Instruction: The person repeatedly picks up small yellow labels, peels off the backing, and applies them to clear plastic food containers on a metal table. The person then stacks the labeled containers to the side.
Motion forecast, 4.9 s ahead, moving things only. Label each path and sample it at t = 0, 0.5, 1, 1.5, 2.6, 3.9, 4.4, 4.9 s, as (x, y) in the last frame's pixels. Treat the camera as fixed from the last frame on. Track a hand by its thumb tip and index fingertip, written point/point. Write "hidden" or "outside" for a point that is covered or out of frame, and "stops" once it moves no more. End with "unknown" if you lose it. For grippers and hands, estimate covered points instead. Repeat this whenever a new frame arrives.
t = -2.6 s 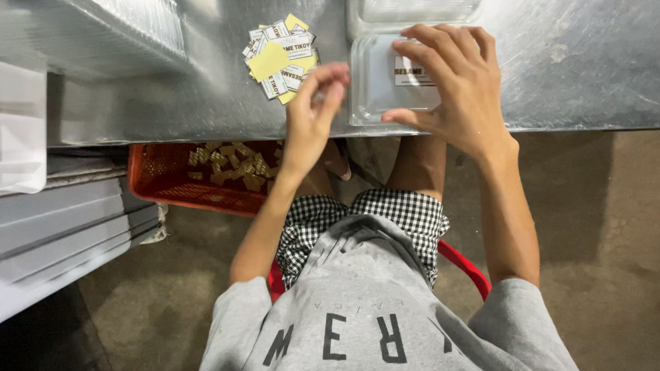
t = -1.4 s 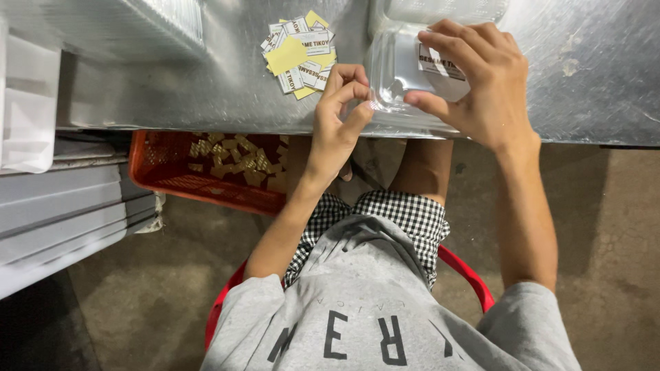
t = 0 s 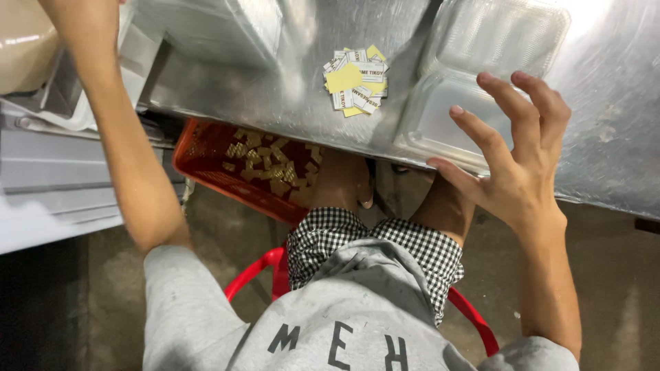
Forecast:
Sesame Tikoy sticker label: (344, 78) (344, 78) (348, 70) (414, 136) (424, 166) (412, 181) (422, 198) (497, 116)
left hand: outside (203, 6)/outside (349, 81)/(343, 70) (402, 126)/(407, 120) (425, 150)/(430, 141) (417, 159)/(420, 156) (331, 147)/(332, 146) (396, 119)/(393, 116)
right hand: (431, 159)/(453, 112) (440, 157)/(464, 123) (447, 163)/(463, 139) (442, 140)/(449, 132) (440, 147)/(446, 139) (428, 165)/(436, 162) (444, 178)/(452, 182) (516, 106)/(548, 108)

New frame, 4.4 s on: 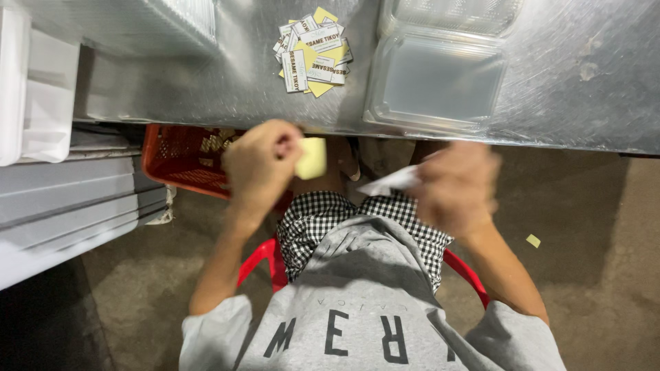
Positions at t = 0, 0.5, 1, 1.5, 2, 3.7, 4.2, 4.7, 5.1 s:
Sesame Tikoy sticker label: (392, 182) (463, 81) (456, 75) (451, 72) (449, 71) hidden hidden hidden hidden
left hand: (296, 140)/(297, 138) (355, 100)/(352, 98) (433, 81)/(414, 83) (435, 78)/(411, 82) (438, 69)/(416, 27) unknown
right hand: (412, 157)/(420, 161) (480, 67)/(513, 65) (474, 57)/(513, 49) (463, 60)/(503, 50) (464, 57)/(507, 35) (444, 115)/(478, 82) (446, 121)/(472, 95) (454, 119)/(479, 103) (424, 133)/(431, 131)

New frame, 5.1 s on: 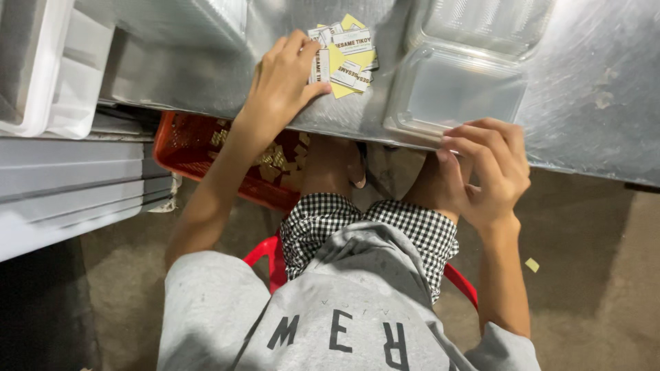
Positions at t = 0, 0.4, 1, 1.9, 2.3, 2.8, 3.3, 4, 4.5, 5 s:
Sesame Tikoy sticker label: hidden (351, 94) (419, 130) (406, 156) (408, 156) (409, 159) (412, 158) (412, 160) (419, 157) (408, 162)
left hand: (329, 87)/(316, 48) (340, 99)/(327, 90) (400, 137)/(401, 122) (401, 147)/(401, 135) (404, 148)/(403, 139) (403, 152)/(405, 142) (406, 152)/(405, 142) (406, 152)/(405, 145) (409, 158)/(407, 145) (397, 150)/(396, 148)
right hand: (440, 143)/(447, 141) (398, 135)/(416, 114) (413, 130)/(431, 119) (415, 140)/(419, 131) (411, 143)/(418, 130) (415, 143)/(425, 137) (417, 142)/(432, 142) (414, 144)/(420, 139) (425, 145)/(459, 136) (416, 153)/(429, 143)

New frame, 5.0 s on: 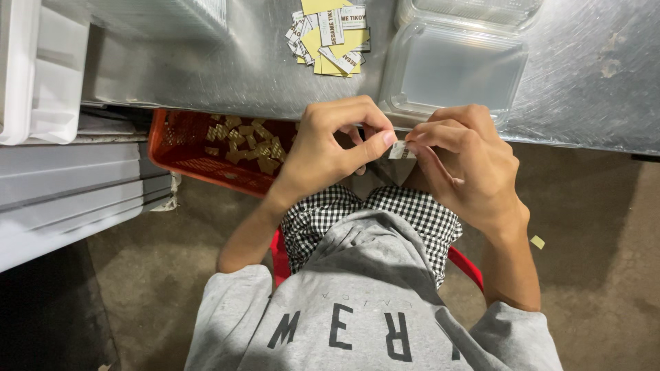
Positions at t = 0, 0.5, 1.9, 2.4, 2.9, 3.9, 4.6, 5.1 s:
clear plastic clamshell container: (461, 43) (461, 43) (461, 43) (461, 43) (461, 43) (466, 53) (461, 53) (456, 70)
Sesame Tikoy sticker label: (401, 149) (400, 154) (474, 69) (469, 68) (468, 72) (462, 69) (456, 71) (468, 73)
left hand: (389, 137)/(388, 136) (393, 146)/(389, 148) (399, 114)/(392, 111) (449, 63)/(435, 63) (444, 67)/(433, 66) (454, 63)/(425, 14) (413, 40)/(419, 29) (395, 114)/(396, 73)
right hand: (409, 139)/(421, 128) (407, 148)/(413, 145) (496, 63)/(538, 47) (495, 59)/(532, 50) (493, 62)/(526, 54) (480, 49)/(528, 22) (419, 119)/(461, 48) (428, 123)/(476, 37)

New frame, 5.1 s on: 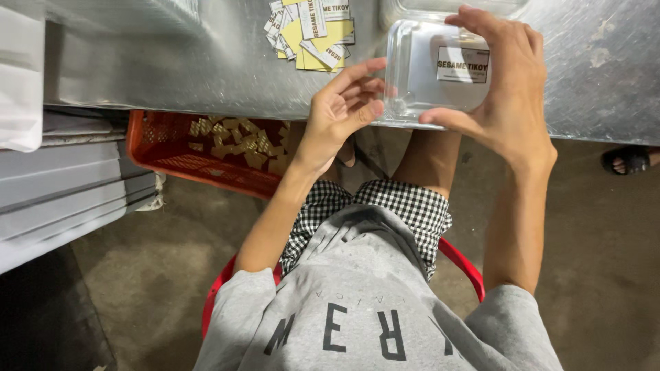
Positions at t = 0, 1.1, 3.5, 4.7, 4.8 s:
clear plastic clamshell container: (449, 62) (444, 63) (68, 10) hidden hidden
Sesame Tikoy sticker label: (312, 19) (312, 19) (312, 19) (293, 19) (295, 28)
left hand: (383, 110)/(384, 64) (377, 107)/(367, 67) outside (284, 18)/(286, 13) (280, 19)/(284, 16)
right hand: (418, 120)/(471, 24) (512, 34)/outside (359, 144)/(368, 117) (350, 169)/(356, 160) (354, 160)/(360, 150)

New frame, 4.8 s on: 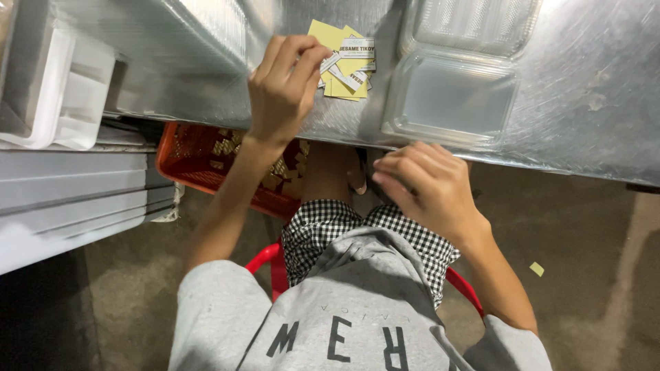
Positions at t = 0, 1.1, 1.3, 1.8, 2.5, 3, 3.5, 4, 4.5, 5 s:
Sesame Tikoy sticker label: (327, 63) (325, 75) (357, 118) (394, 170) (394, 176) (395, 168) (387, 177) (377, 202) (467, 92) (469, 93)
left hand: (319, 55)/(322, 53) (322, 69)/(315, 68) (352, 110)/(351, 107) (390, 158)/(386, 155) (393, 164)/(389, 161) (387, 166)/(385, 159) (382, 173)/(383, 165) (332, 167)/(335, 166) (384, 142)/(388, 136) (452, 94)/(433, 92)
right hand: (377, 176)/(384, 167) (387, 167)/(393, 160) (406, 146)/(414, 143) (406, 152)/(411, 146) (402, 154)/(406, 150) (404, 156)/(412, 154) (390, 178)/(394, 178) (390, 206)/(391, 207) (491, 86)/(504, 83) (494, 87)/(506, 86)

